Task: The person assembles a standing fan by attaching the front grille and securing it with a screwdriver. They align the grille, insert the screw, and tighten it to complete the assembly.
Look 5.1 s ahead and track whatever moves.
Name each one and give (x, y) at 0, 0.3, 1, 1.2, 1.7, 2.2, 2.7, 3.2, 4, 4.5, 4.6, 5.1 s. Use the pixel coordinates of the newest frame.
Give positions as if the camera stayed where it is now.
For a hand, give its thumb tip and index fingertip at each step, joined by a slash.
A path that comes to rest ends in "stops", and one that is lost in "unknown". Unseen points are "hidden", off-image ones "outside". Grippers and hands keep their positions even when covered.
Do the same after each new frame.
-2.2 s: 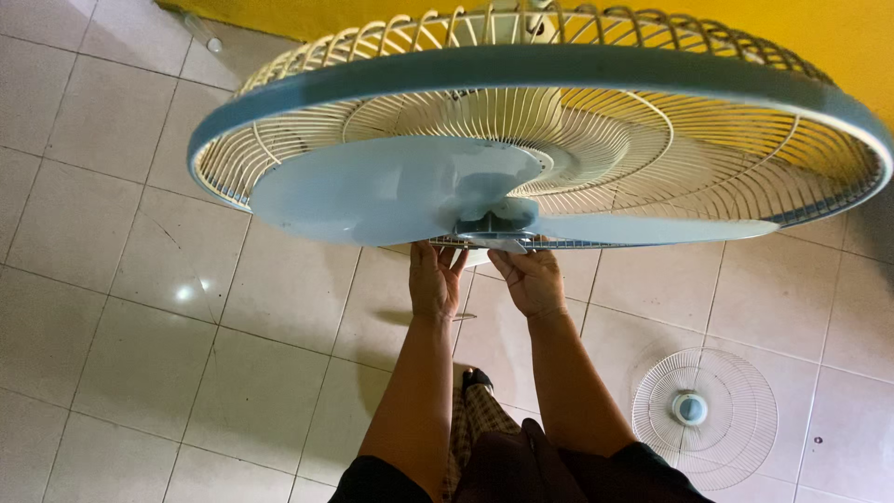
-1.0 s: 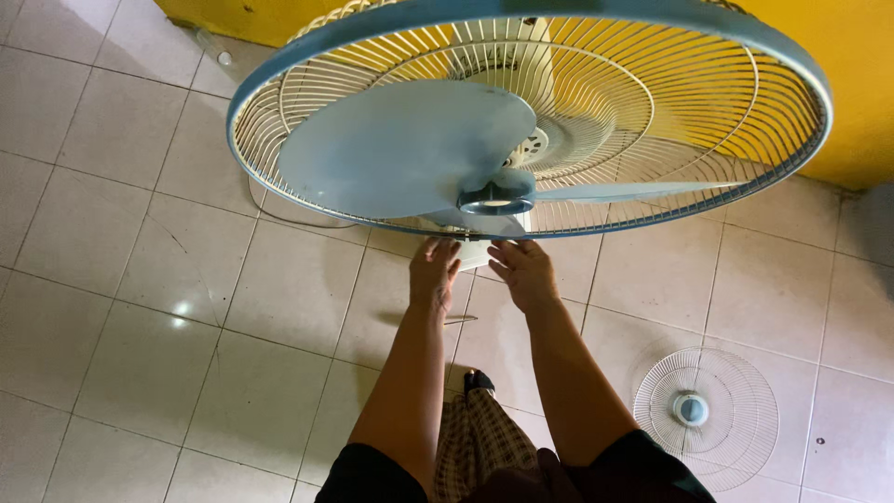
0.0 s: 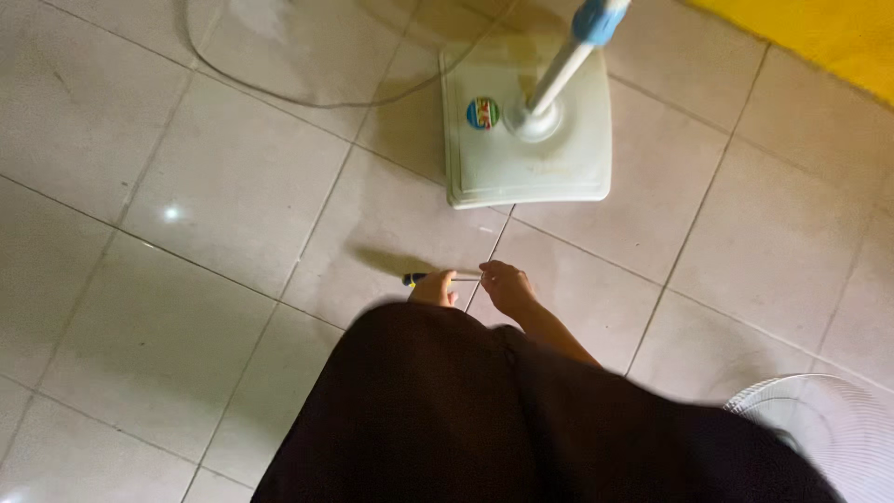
yellow and dark blue screwdriver: (430, 278) (437, 274) (503, 253) (543, 218) (781, 286) (829, 295) (851, 309) (879, 317) (885, 309) outside outside outside
left hand: (456, 291)/(454, 269) (449, 287)/(453, 275) (508, 260)/(511, 243) (549, 235)/(541, 206) (588, 136)/(593, 62) (626, 66)/(641, 38) (621, 75)/(637, 38) (630, 107)/(650, 77) (629, 108)/(646, 86) (630, 125)/(647, 99) stops
right hand: (484, 279)/(482, 268) (483, 281)/(477, 268) (538, 252)/(575, 231) (585, 251)/(572, 225) (824, 338)/(855, 309) (891, 351)/outside outside outside outside outside outside outside

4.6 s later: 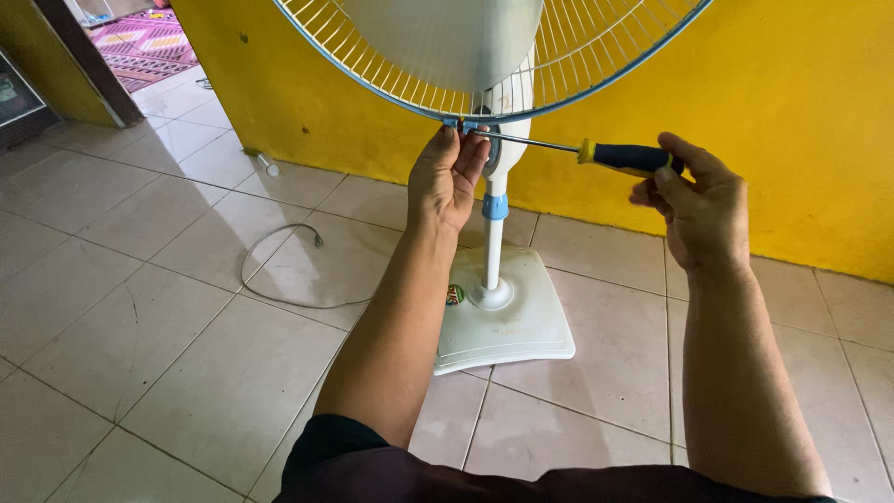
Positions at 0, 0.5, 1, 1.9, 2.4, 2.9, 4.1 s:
right hand: (663, 165)/(659, 141) (669, 138)/(673, 133) (661, 149)/(655, 150) (642, 178)/(644, 164) (661, 154)/(658, 137) (667, 144)/(660, 141) (674, 141)/(668, 142)

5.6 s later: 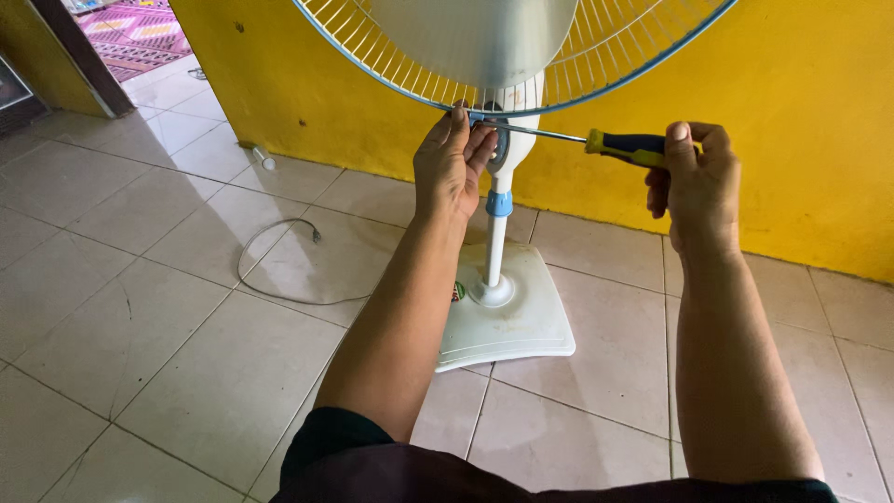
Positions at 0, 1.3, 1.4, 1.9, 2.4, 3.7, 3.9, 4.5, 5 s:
yellow and dark blue screwdriver: (596, 141) (595, 145) (597, 145) (598, 142) (597, 145) (612, 181) (594, 222) (509, 380) (500, 431)
left hand: (460, 109)/(469, 107) (463, 109)/(469, 107) (463, 109)/(470, 107) (462, 112)/(469, 109) (452, 116)/(457, 103) (461, 107)/(458, 99) (439, 100)/(438, 93) (442, 371)/(442, 360) (450, 422)/(445, 413)
right hand: (678, 132)/(671, 134) (664, 154)/(674, 140) (669, 149)/(679, 135) (677, 132)/(673, 132) (657, 159)/(673, 132) (671, 189)/(647, 197) (640, 232)/(619, 232) (539, 372)/(536, 376) (526, 418)/(523, 428)

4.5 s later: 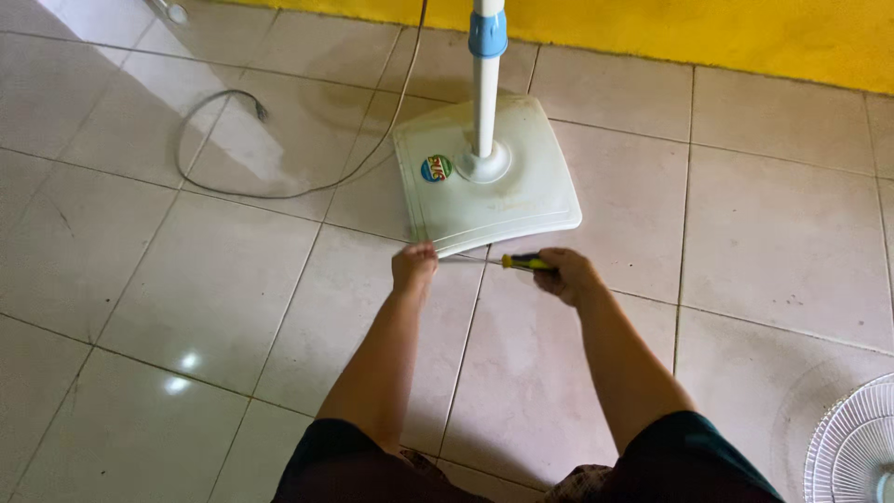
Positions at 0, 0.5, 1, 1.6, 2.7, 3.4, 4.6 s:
yellow and dark blue screwdriver: (510, 261) (502, 297) (500, 297) (498, 317) stops
left hand: (436, 254)/(435, 243) (452, 299)/(446, 290) (458, 296)/(452, 283) (342, 67)/(364, 70) outside outside outside
right hand: (544, 249)/(540, 253) (529, 291)/(526, 301) (526, 283)/(529, 288) (608, 113)/(598, 121) outside outside outside

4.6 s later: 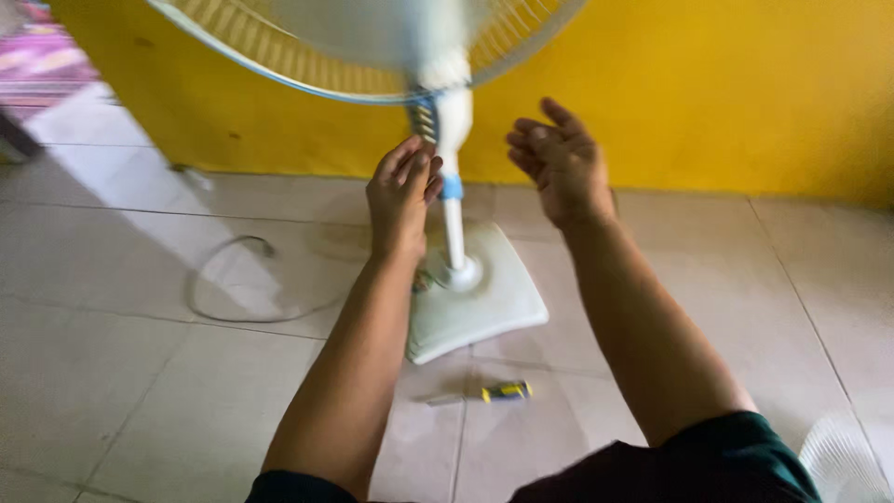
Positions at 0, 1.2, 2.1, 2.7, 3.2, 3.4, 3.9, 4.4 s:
white wire front fan grille: (845, 464) outside outside outside outside hidden hidden hidden
left hand: (422, 157)/(417, 143) (632, 422)/(634, 404) outside/(739, 481) (751, 329)/(718, 310) outside unknown
right hand: (537, 132)/(542, 105) (763, 490)/(769, 492) outside outside outside unknown

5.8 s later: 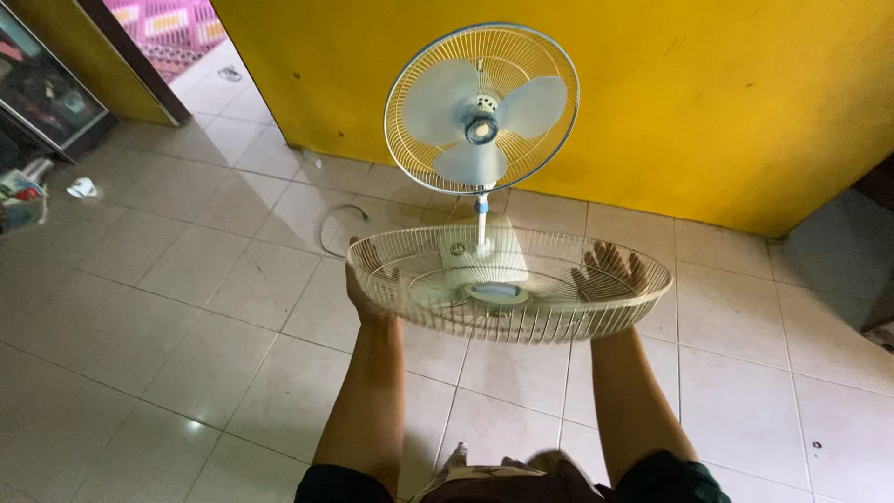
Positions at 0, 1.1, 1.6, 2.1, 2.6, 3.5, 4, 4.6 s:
white wire front fan grille: (506, 285) (492, 137) (487, 123) (486, 121) (484, 119) (484, 114) stops
left hand: (351, 255)/(361, 237) (379, 147)/(386, 163) (379, 128)/(387, 147) (379, 125)/(384, 143) (378, 132)/(387, 150) (378, 138)/(389, 132) (388, 129)/(395, 126) (390, 123)/(395, 121)
right hand: (641, 260)/(610, 239) (569, 120)/(553, 130) (575, 131)/(558, 142) (572, 134)/(555, 151) (571, 129)/(554, 145) (577, 130)/(566, 126) (575, 134)/(564, 128) (577, 140)/(566, 130)

